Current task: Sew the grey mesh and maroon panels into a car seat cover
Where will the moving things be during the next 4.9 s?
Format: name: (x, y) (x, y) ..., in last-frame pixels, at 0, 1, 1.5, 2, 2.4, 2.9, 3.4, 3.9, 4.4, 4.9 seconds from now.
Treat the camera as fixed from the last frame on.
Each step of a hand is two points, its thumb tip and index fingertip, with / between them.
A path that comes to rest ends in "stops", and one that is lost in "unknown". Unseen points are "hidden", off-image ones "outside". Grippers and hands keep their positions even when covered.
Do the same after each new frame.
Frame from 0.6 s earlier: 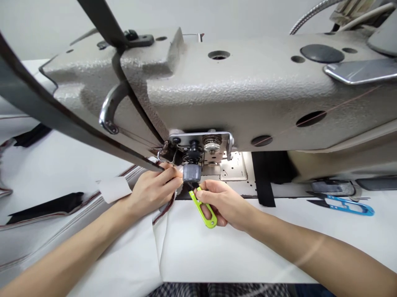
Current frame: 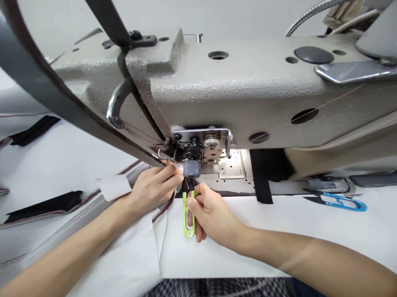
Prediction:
lime green thread snips: (189, 208) (195, 208) (188, 208) (195, 207) (195, 205) (189, 207) (225, 180) (241, 174) stops
right hand: (186, 200)/(192, 202) (192, 196)/(196, 199) (188, 200)/(191, 202) (191, 194)/(198, 198) (191, 192)/(197, 198) (189, 196)/(195, 199) (218, 185)/(220, 181) (190, 176)/(187, 175) (197, 175)/(198, 180) (192, 175)/(194, 178)

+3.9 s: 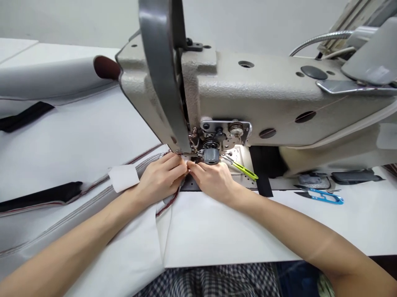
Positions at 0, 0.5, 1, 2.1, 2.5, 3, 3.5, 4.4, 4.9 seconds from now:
grey mesh and maroon seat cover: (71, 169) (70, 171) (74, 170) (74, 171) (57, 179) (36, 183) (59, 176) (56, 188) (52, 182)
left hand: (184, 168)/(184, 174) (185, 169)/(188, 172) (184, 170)/(186, 173) (189, 181)/(188, 178) (193, 179)/(191, 176) (175, 178)/(192, 172) (177, 168)/(190, 167) (181, 168)/(186, 171) (162, 172)/(171, 162)
right hand: (194, 170)/(189, 170) (200, 170)/(201, 174) (195, 169)/(197, 173) (204, 172)/(203, 174) (201, 173)/(192, 171) (205, 177)/(196, 177) (204, 175)/(197, 178) (211, 179)/(197, 174) (207, 174)/(197, 166)

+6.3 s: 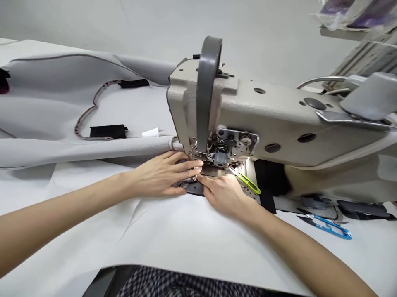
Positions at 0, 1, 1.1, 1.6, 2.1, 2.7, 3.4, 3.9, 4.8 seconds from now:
grey mesh and maroon seat cover: (84, 116) (95, 115) (96, 115) (97, 114) (96, 114) (95, 115) (93, 115) (72, 103) (49, 112)
left hand: (186, 187)/(199, 171) (193, 174)/(194, 171) (190, 173)/(195, 169) (188, 172)/(197, 169) (191, 167)/(195, 167) (191, 169)/(196, 167) (193, 167)/(191, 161) (133, 149)/(135, 156) (66, 156)/(57, 167)
right hand: (207, 186)/(198, 178) (207, 178)/(199, 171) (207, 178)/(200, 172) (206, 180)/(198, 173) (207, 180)/(199, 173) (206, 182)/(198, 174) (204, 182)/(196, 178) (203, 184)/(196, 181) (204, 187)/(196, 184)

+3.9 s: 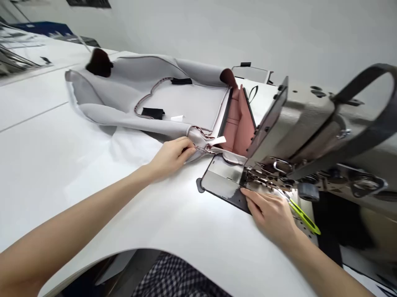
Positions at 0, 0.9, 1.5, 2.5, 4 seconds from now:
grey mesh and maroon seat cover: (164, 103) (147, 108) (129, 115) (5, 127) (46, 179)
left hand: (195, 148)/(193, 153) (149, 143)/(141, 150) (124, 169)/(131, 172) outside outside
right hand: (251, 197)/(242, 192) (252, 201)/(242, 195) (136, 219)/(128, 208) (0, 199)/(58, 207) (93, 141)/(101, 135)

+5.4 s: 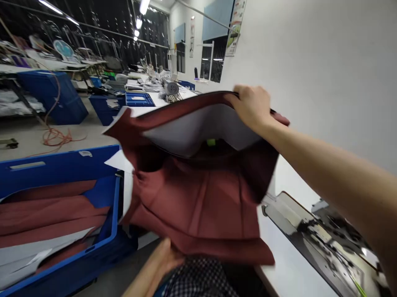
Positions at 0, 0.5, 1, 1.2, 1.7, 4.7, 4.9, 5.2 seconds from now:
grey mesh and maroon seat cover: (198, 173) (221, 167) (245, 161) (248, 161) (259, 165) (271, 183) (249, 181) (254, 171)
small curved white-backed maroon panel: hidden hidden hidden hidden hidden hidden (282, 135) (274, 178)

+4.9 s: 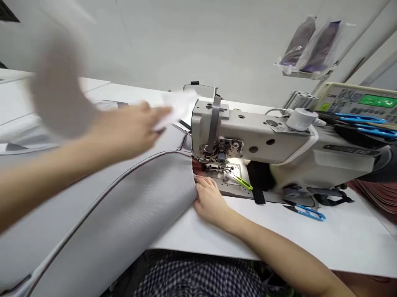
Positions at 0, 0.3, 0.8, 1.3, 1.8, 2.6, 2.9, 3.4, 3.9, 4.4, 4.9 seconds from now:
grey mesh and maroon seat cover: (102, 194) (117, 168) (120, 160) (123, 162) (119, 163) (126, 172) (127, 174) (127, 175) (131, 176) (132, 173) (142, 159)
small curved white-backed maroon panel: (78, 95) (159, 152) (141, 148) (142, 151) (146, 153) (157, 157) (158, 154) (159, 151) (161, 155) (161, 159) (167, 151)
left hand: (175, 137)/(176, 125) (187, 165)/(195, 163) (172, 167)/(178, 167) (168, 170)/(183, 172) (173, 170)/(189, 173) (190, 173)/(201, 178) (188, 172)/(199, 178) (198, 171)/(201, 177) (194, 177)/(201, 178) (195, 170)/(202, 173) (194, 173)/(198, 176)
right hand: (199, 198)/(192, 188) (194, 195)/(189, 192) (181, 190)/(177, 189) (181, 191)/(177, 189) (188, 188)/(182, 189) (208, 191)/(200, 193) (206, 191)/(200, 194) (205, 193)/(201, 191) (207, 191)/(204, 192) (209, 185)/(206, 191) (210, 183)/(206, 185)

